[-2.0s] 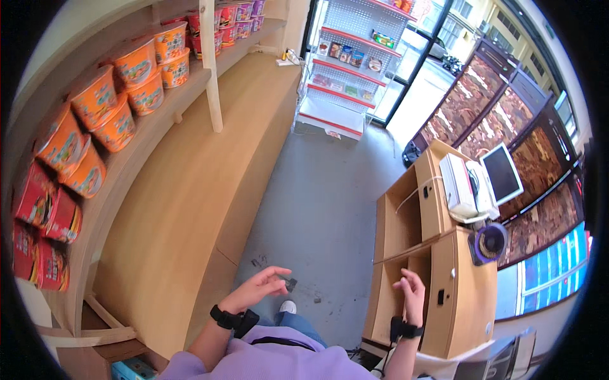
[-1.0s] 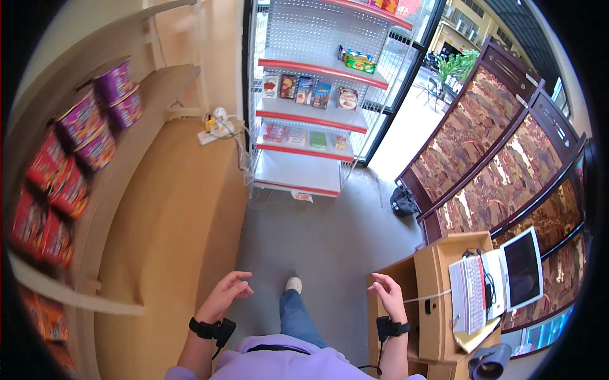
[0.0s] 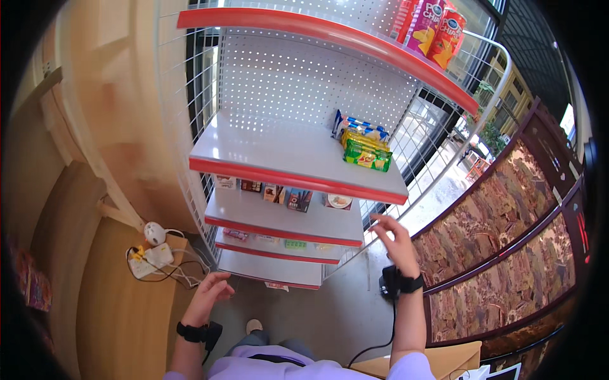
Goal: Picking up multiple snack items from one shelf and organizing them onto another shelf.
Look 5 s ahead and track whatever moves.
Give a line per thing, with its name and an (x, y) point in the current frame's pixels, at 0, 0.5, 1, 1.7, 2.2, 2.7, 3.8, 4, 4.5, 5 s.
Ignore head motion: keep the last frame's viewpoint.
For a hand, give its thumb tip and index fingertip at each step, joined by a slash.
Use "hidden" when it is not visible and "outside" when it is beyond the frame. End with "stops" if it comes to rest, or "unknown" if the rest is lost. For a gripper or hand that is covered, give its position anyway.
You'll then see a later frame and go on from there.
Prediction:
green and yellow biscuit packs: (366, 152) (366, 152) (358, 153) (309, 170) (278, 211) (230, 248) outside outside hidden hidden
blue and white cookie packs: (360, 127) (360, 127) (360, 127) (360, 127) (360, 127) (351, 129) (138, 311) (140, 367) hidden hidden
left hand: (223, 282)/(228, 276) (222, 260)/(224, 253) (229, 259)/(231, 252) (298, 214)/(282, 194) (256, 237)/(272, 216) (195, 258)/(214, 230) outside unknown
right hand: (375, 229)/(372, 219) (362, 168)/(365, 140) (363, 169)/(365, 137) (329, 204)/(315, 148) (330, 139)/(327, 111) (360, 138)/(362, 116) (180, 304)/(129, 260) (169, 360)/(115, 334) unknown

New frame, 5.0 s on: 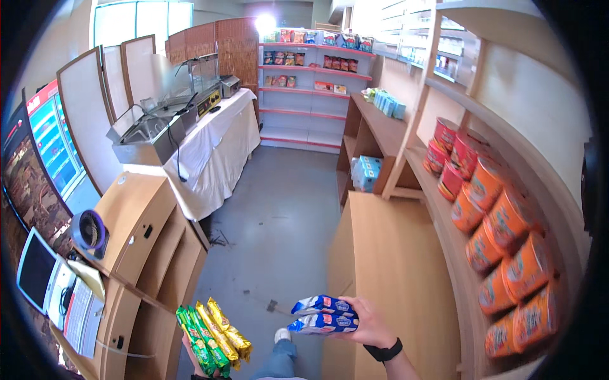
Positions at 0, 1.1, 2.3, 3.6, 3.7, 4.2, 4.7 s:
green and yellow biscuit packs: (213, 336) (275, 138) (296, 91) hidden hidden (314, 97) (319, 97)
blue and white cookie packs: (324, 315) (320, 129) (325, 85) hidden hidden (357, 94) (356, 96)
left hand: (180, 325)/(204, 309) (257, 138)/(266, 138) (288, 92)/(292, 94) unknown
right hand: (333, 337)/(342, 302) (326, 144)/(328, 132) (330, 95)/(331, 88) (361, 99)/(361, 96) stops

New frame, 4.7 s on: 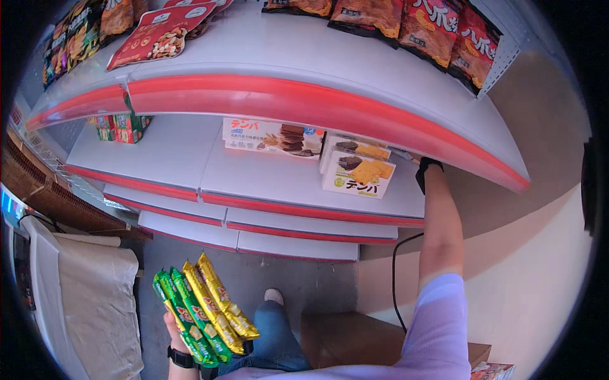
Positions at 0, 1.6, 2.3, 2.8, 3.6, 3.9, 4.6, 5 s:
green and yellow biscuit packs: (204, 310) (414, 243) (413, 175) (410, 174) (417, 178) (417, 178) (417, 178) hidden
blue and white cookie packs: (404, 154) (420, 152) (420, 152) (420, 152) (420, 152) (420, 152) hidden hidden
left hand: (166, 309)/(192, 290) (366, 332)/(371, 284) (293, 345)/(300, 309) (283, 338)/(289, 304) outside/(249, 351) outside unknown
right hand: (410, 154)/(413, 142) (409, 271)/(425, 207) (424, 192)/(414, 149) (425, 197)/(416, 152) (417, 357)/(435, 306) outside unknown

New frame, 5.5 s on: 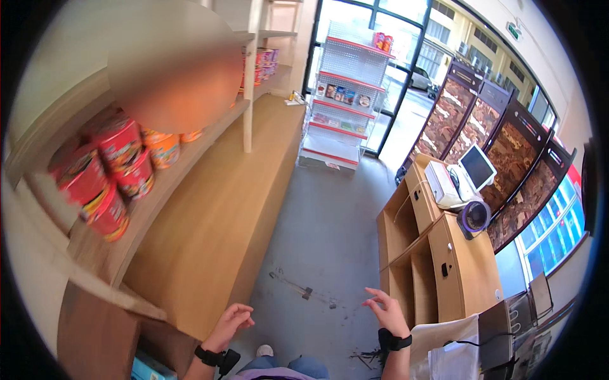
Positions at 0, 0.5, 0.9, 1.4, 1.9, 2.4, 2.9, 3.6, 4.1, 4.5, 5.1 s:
white Bebin brownie boxes: (321, 90) (321, 90) (321, 90) (321, 90) (321, 90) (321, 90) (321, 90) (316, 87) (326, 99) (335, 104) (335, 107)
left hand: (247, 313)/(251, 312) (298, 208)/(299, 210) (295, 165)/(297, 167) (323, 120)/(324, 123) (329, 114)/(330, 116) (309, 108)/(309, 110) (308, 120)/(307, 122) (320, 119)/(319, 120) (334, 101)/(322, 101) (340, 105)/(325, 110) (338, 105)/(326, 115)
right hand: (368, 304)/(366, 292) (399, 223)/(400, 218) (346, 152)/(343, 148) (368, 143)/(369, 142) (369, 121)/(368, 120) (336, 106)/(334, 104) (324, 92)/(324, 89) (317, 89)/(314, 82) (334, 99)/(325, 99) (333, 101)/(325, 99) (326, 90)/(326, 82)

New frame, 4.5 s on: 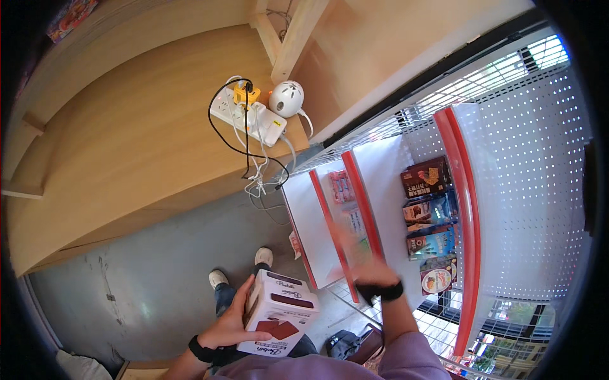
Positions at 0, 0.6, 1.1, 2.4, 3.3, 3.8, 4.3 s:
white Bebin brownie boxes: (279, 313) (265, 314) (254, 320) outside hidden hidden hidden
dark red biscuit boxes: (425, 178) (425, 178) (424, 179) (50, 323) hidden hidden hidden
left hand: (273, 337)/(250, 276) (261, 334)/(235, 284) (249, 342)/(219, 295) unknown
right hand: (340, 266)/(341, 226) (423, 176)/(451, 158) (420, 177)/(446, 156) (58, 327)/(36, 297) unknown

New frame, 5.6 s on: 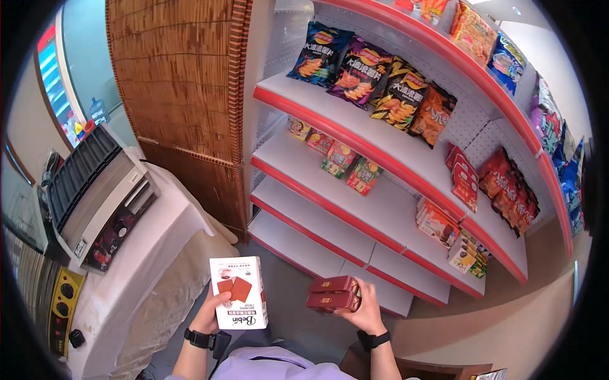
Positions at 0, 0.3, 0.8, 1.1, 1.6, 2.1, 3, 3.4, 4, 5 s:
white Bebin brownie boxes: (238, 293) (255, 271) (296, 280) (306, 298) (298, 319) (279, 314) (293, 315) (328, 295) (426, 254) (425, 245)
dark red biscuit boxes: (333, 294) (351, 275) (357, 275) (376, 296) (395, 260) (386, 234) (396, 224) stops
left hand: (227, 295)/(232, 283) (244, 270)/(249, 260) (285, 281)/(284, 273) (300, 298)/(293, 286) (293, 322)/(287, 313) (274, 317)/(270, 312) (290, 316)/(286, 313) (331, 304)/(306, 284) (329, 340)/(314, 317) (318, 338)/(305, 323)
right hand: (335, 315)/(354, 282) (351, 294)/(373, 263) (363, 291)/(368, 261) (377, 305)/(387, 282) (397, 266)/(406, 252) (389, 237)/(397, 222) (401, 232)/(413, 223) (334, 303)/(329, 295) (433, 256)/(434, 251) (425, 251)/(424, 246)

